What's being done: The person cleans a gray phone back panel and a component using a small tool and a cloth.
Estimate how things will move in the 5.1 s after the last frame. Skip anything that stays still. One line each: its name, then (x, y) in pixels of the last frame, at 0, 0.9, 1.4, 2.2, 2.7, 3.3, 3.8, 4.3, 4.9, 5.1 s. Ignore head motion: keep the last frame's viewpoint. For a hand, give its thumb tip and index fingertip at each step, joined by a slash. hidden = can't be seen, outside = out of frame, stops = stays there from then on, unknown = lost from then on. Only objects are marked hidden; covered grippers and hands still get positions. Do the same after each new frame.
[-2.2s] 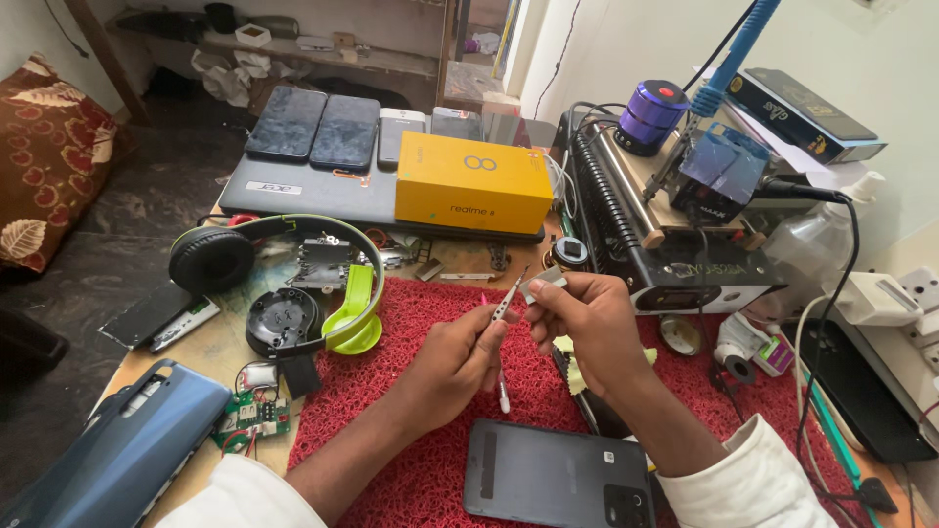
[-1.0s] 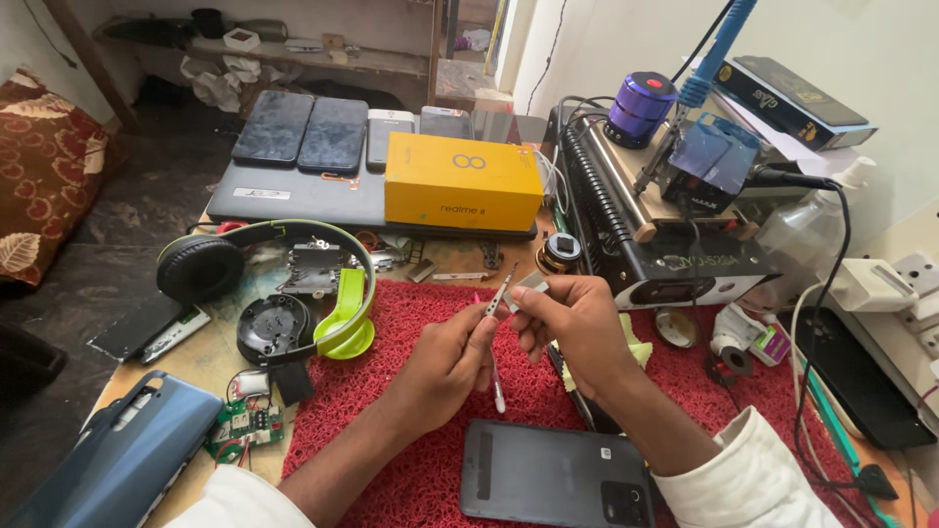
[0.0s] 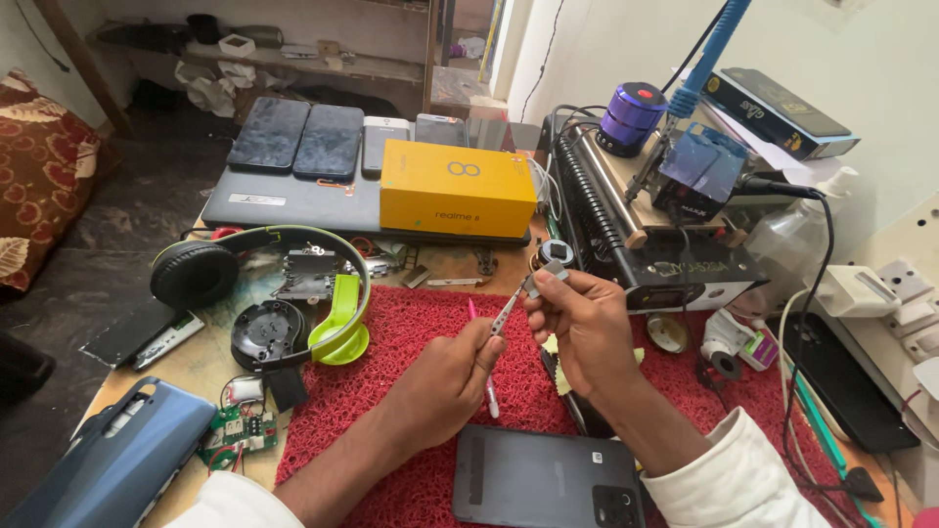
metal tweezers: (506, 309) (502, 304) (515, 319) (522, 322) (510, 311) (507, 306) (514, 308) (510, 303) (483, 290) (479, 273)
small silver razor blade: (546, 276) (508, 348) (505, 331) stops
left hand: (500, 339)/(489, 350) (493, 333)/(513, 350) (503, 345)/(518, 360) (496, 344)/(516, 365) (481, 333)/(505, 356) (489, 330)/(500, 351) (488, 330)/(505, 361) (490, 330)/(494, 330) (473, 306)/(477, 315) (461, 296)/(477, 314)
right hand: (546, 279)/(536, 288) (517, 325)/(521, 331) (542, 293)/(537, 299) (560, 288)/(546, 301) (535, 285)/(523, 301) (539, 289)/(528, 283) (538, 291)/(532, 287) (543, 286)/(531, 282) (521, 300)/(519, 304) (530, 302)/(527, 321)

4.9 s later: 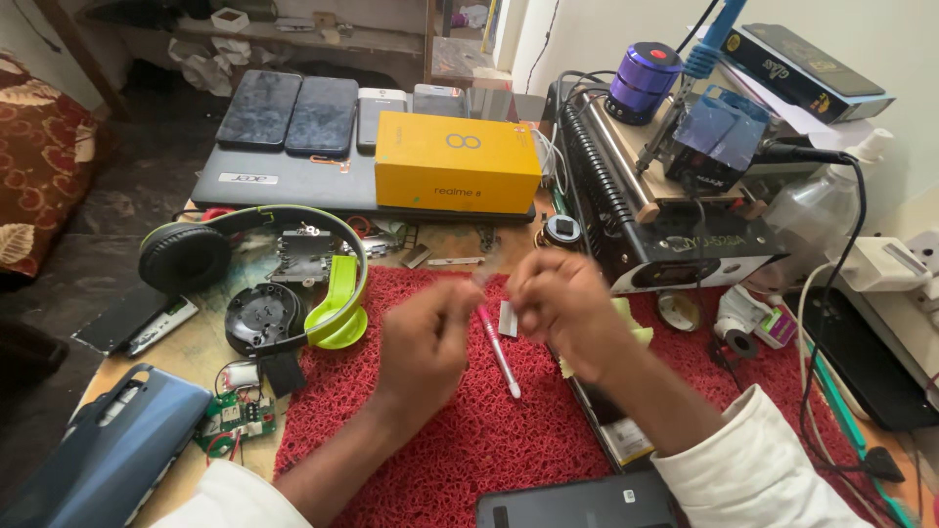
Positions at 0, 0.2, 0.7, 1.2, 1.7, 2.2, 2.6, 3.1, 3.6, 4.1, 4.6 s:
metal tweezers: (483, 274) (479, 257) (489, 268) (495, 266) (498, 296) (486, 280) (493, 293) (487, 262) (482, 299) (473, 264) (485, 280)
yellow-green cleaning cloth: (631, 329) (631, 329) (583, 341) (495, 317) (516, 306) (532, 242) (507, 255) (573, 205) (519, 264) (540, 259) (534, 245)
left hand: (472, 291)/(478, 301) (460, 281)/(478, 299) (469, 287)/(484, 306) (477, 291)/(483, 317) (495, 305)/(489, 330) (479, 305)/(485, 329) (488, 307)/(485, 331) (476, 297)/(481, 303) (487, 306)/(484, 304) (469, 293)/(471, 291) (485, 303)/(476, 295)
right hand: (524, 284)/(521, 289) (534, 287)/(530, 306) (581, 317)/(572, 309) (501, 296)/(486, 285) (522, 276)/(520, 282) (585, 240)/(576, 220) (523, 267)/(504, 266) (566, 238)/(549, 233) (547, 260)/(526, 253) (572, 248)/(582, 210) (570, 249)/(556, 242)

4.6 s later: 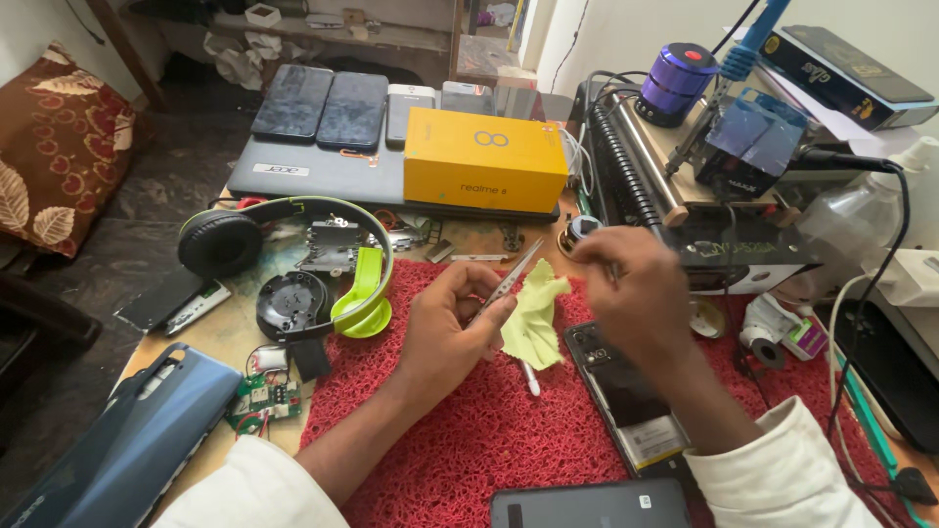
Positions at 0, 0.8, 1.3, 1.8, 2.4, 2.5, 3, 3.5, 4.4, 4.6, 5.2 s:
metal tweezers: (509, 279) (496, 279) (537, 253) (581, 226) (622, 231) (629, 217) (563, 254) (553, 271) (534, 302) stops
gray phone back panel: (590, 507) hidden hidden outside (545, 278) (554, 275) (490, 237) (482, 215) stops
left hand: (509, 302)/(500, 293) (494, 295)/(495, 285) (515, 340)/(501, 299) outside/(600, 454) (570, 294)/(531, 251) (567, 282)/(547, 251) (480, 208)/(529, 218) (494, 216)/(526, 215) (433, 189)/(534, 197) (438, 188)/(541, 201) (431, 190)/(544, 205)
right hand: (596, 250)/(582, 243) (532, 291)/(528, 268) (548, 279)/(541, 284) (593, 243)/(582, 244) (614, 223)/(590, 238) (607, 228)/(592, 233) (547, 274)/(541, 253) (565, 279)/(550, 259) (536, 320)/(528, 297) (542, 317)/(536, 297) (532, 315)/(530, 297)

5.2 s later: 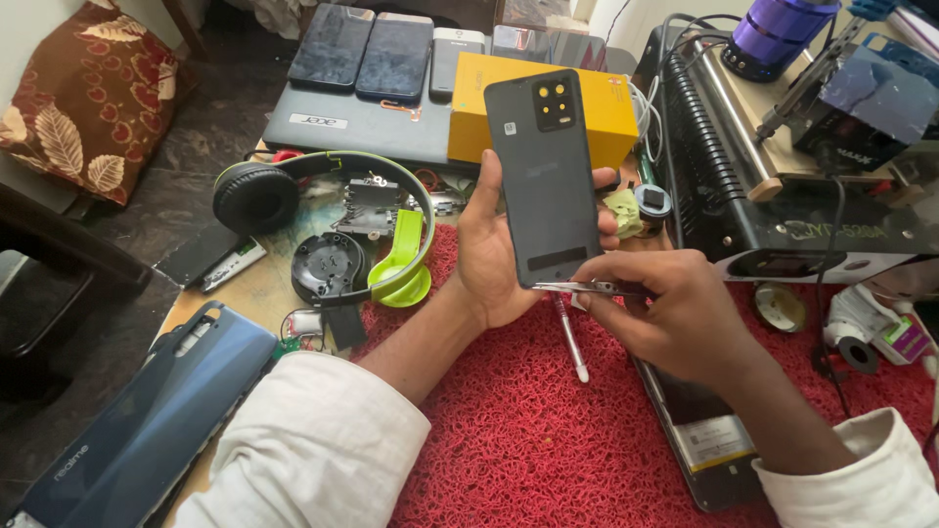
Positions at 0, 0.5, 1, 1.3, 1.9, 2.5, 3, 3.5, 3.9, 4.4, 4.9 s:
metal tweezers: (581, 286) (579, 285) (576, 287) (572, 288) (574, 287) (560, 282) (557, 280) (564, 290) (573, 300) (579, 285) (611, 249)
gray phone back panel: (541, 179) (543, 180) (543, 186) (536, 187) (529, 180) (519, 176) (521, 177) (522, 182) (522, 185) (514, 175) (512, 155)
left hand: (476, 151)/(607, 173) (478, 152)/(608, 172) (480, 156)/(603, 177) (472, 162)/(591, 177) (466, 153)/(583, 168) (452, 154)/(570, 160) (455, 154)/(572, 160) (458, 156)/(571, 165) (461, 154)/(572, 169) (486, 159)/(545, 155) (564, 193)/(555, 188)
right hand: (583, 301)/(581, 280) (583, 295)/(580, 277) (577, 300)/(575, 280) (576, 303)/(570, 282) (575, 309)/(574, 280) (575, 298)/(571, 275) (575, 290)/(572, 270) (579, 295)/(570, 279) (573, 318)/(567, 291) (586, 299)/(580, 287) (617, 267)/(607, 260)

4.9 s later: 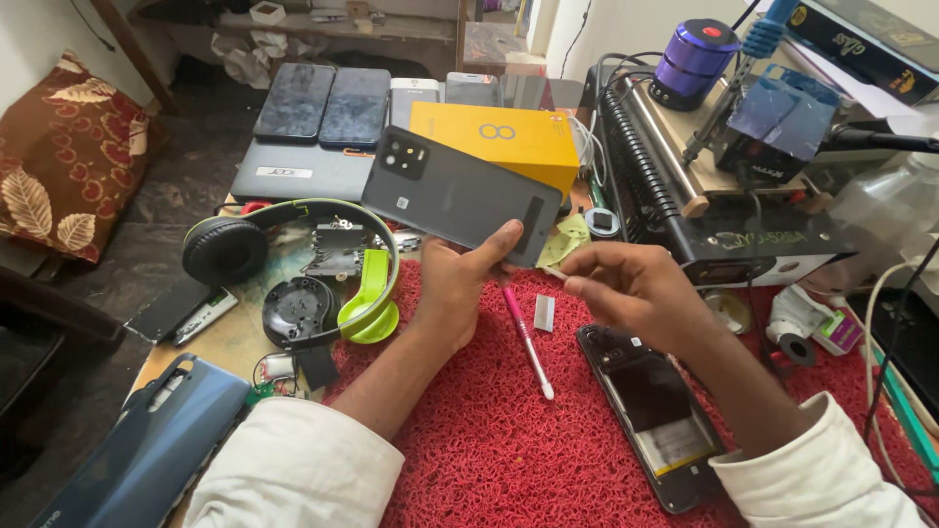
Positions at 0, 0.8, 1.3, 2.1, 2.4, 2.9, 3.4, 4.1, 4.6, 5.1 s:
metal tweezers: (562, 274) (582, 271) (616, 257) (568, 260) (564, 261) (575, 273) (583, 256) (580, 260) (572, 279) (579, 279)
yellow-green cleaning cloth: (565, 241) (565, 241) (565, 241) (551, 258) (546, 250) (544, 259) (524, 248) (507, 246) (541, 262) (503, 251)
gray phone back panel: (462, 197) (471, 211) (514, 357) stops
left hand: (512, 227)/(505, 223) (524, 243)/(522, 243) (510, 350)/(468, 376) (538, 266)/(533, 259) (520, 233)/(532, 238) (535, 255)/(535, 254) (510, 237)/(518, 230) (482, 212)/(488, 218) (530, 266)/(533, 252) (488, 218)/(469, 214)
right hand: (569, 290)/(560, 285) (576, 283)/(571, 265) (593, 266)/(591, 252) (571, 270)/(570, 253) (562, 269)/(560, 253) (561, 273)/(558, 257) (584, 267)/(583, 254) (580, 278)/(581, 271) (565, 290)/(565, 275) (562, 312)/(571, 296)

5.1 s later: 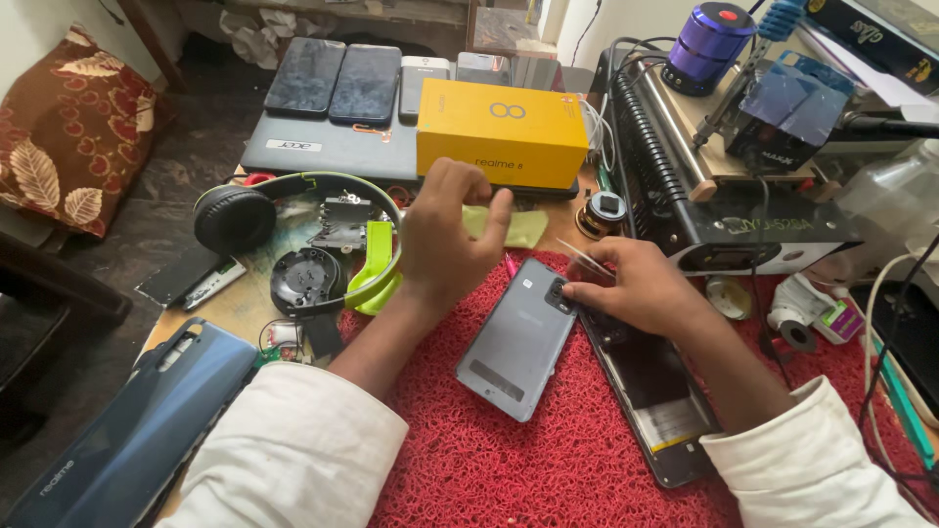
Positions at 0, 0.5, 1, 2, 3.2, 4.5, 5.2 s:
metal tweezers: (587, 261) (581, 266) (670, 198) (511, 309) stops
gray phone back panel: (519, 339) (512, 340) (554, 270) (493, 211) (481, 210) (473, 202) (474, 207)
left hand: (501, 193)/(481, 189) (489, 190)/(475, 170) (533, 211)/(586, 246) (432, 167)/(527, 175) (423, 176)/(507, 173) (411, 169)/(496, 163) (408, 172)/(500, 169)
right hand: (568, 292)/(578, 278) (566, 299)/(570, 286) (626, 223)/(625, 205) (514, 325)/(514, 304) (510, 321)/(511, 314) (511, 318)/(509, 304) (523, 313)/(507, 311)

